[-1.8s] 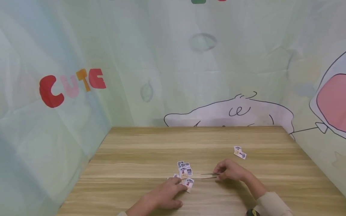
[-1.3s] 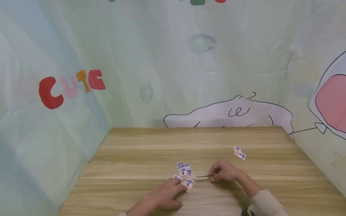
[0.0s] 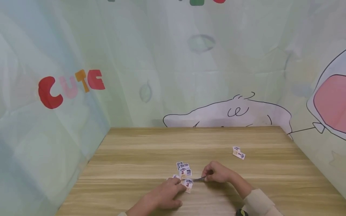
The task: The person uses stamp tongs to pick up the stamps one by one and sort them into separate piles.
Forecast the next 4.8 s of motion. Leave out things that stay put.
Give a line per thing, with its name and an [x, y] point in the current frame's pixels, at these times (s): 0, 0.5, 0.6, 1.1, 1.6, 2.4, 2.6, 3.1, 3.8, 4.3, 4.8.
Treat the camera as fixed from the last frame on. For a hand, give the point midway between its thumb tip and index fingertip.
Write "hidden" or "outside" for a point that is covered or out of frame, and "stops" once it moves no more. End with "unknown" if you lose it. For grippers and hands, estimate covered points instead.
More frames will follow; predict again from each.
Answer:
metal stamp tongs: [200, 179] [205, 179] [205, 179] [211, 178] [217, 176] [228, 173] [231, 173] [235, 170] [245, 167] [253, 165] [259, 159]
orange and white stamp: [188, 185] [192, 185] [192, 185] [196, 182] [202, 177] [214, 173] [216, 171] [221, 168] [231, 164] [239, 161] [244, 154]
left hand: [178, 195] [179, 189] [178, 188] [173, 183] [174, 180] [176, 174] [176, 173] [175, 174] stops
right hand: [199, 179] [204, 180] [205, 180] [209, 179] [216, 177] [228, 175] [230, 174] [234, 172] [243, 169] [251, 168] [256, 162]

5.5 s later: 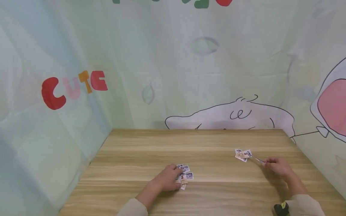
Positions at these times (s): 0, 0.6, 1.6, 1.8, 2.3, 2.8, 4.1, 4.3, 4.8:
metal stamp tongs: [259, 160] [259, 161] [252, 171] [248, 173] [234, 172] [223, 173] [205, 176] [204, 176] [200, 176]
right hand: [257, 162] [256, 164] [250, 175] [244, 176] [231, 174] [220, 174] [203, 177] [202, 176] [198, 176]

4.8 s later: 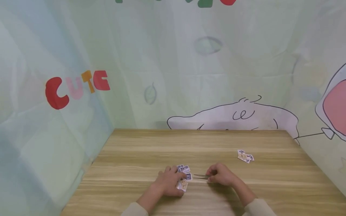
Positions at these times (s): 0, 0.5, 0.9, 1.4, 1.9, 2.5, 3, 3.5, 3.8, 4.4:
metal stamp tongs: [202, 177] [200, 177] [200, 177] [203, 178] [208, 176] [213, 174] [213, 168] [210, 163] [207, 160] [201, 155]
dark blue stamp: [189, 177] [189, 177] [188, 176] [190, 175] [195, 173] [199, 169] [200, 163] [198, 158] [195, 154] [191, 150]
right hand: [201, 177] [198, 177] [197, 177] [200, 178] [206, 177] [209, 174] [210, 169] [207, 164] [204, 161] [198, 156]

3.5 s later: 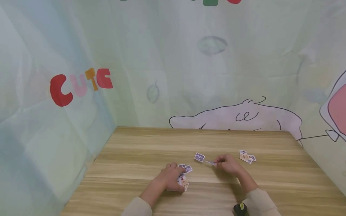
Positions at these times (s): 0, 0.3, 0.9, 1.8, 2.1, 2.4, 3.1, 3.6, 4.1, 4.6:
metal stamp tongs: [212, 163] [208, 159] [202, 155] [201, 153] [203, 154] [205, 158] [204, 168] [204, 169] [200, 169] [199, 169]
dark blue stamp: [200, 157] [197, 154] [192, 150] stops
right hand: [208, 164] [205, 160] [199, 155] [198, 155] [201, 156] [204, 159] [204, 167] [202, 169] [199, 168] [197, 169]

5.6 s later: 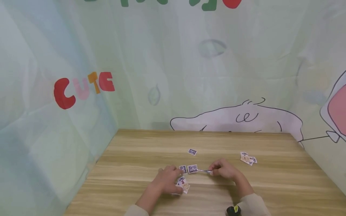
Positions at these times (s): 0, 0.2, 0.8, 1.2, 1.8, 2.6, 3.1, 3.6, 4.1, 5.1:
metal stamp tongs: [205, 171] [208, 170] [212, 165] [212, 162] [209, 156] [205, 154] [206, 155] [206, 155] [204, 162] [197, 170]
dark blue stamp: [192, 169] [195, 167] [199, 161] [201, 161] [199, 155] [196, 153] stops
right hand: [203, 171] [205, 170] [209, 166] [208, 162] [205, 157] [201, 155] [203, 157] [204, 158] [203, 164] [196, 170]

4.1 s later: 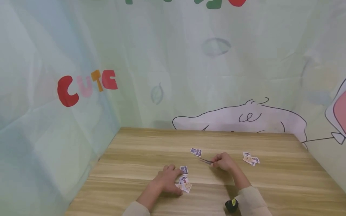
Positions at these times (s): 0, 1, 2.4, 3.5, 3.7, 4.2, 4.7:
metal stamp tongs: [207, 161] [200, 170] [196, 172] [201, 171] [203, 170] [205, 169] [207, 166]
dark blue stamp: [184, 170] [184, 170] [185, 169] [190, 167] [191, 167] [193, 165] [195, 162]
left hand: [176, 181] [176, 180] [177, 181] [176, 183] [176, 184] [175, 188] [176, 191]
right hand: [205, 163] [198, 169] [194, 171] [200, 171] [201, 170] [202, 169] [204, 167]

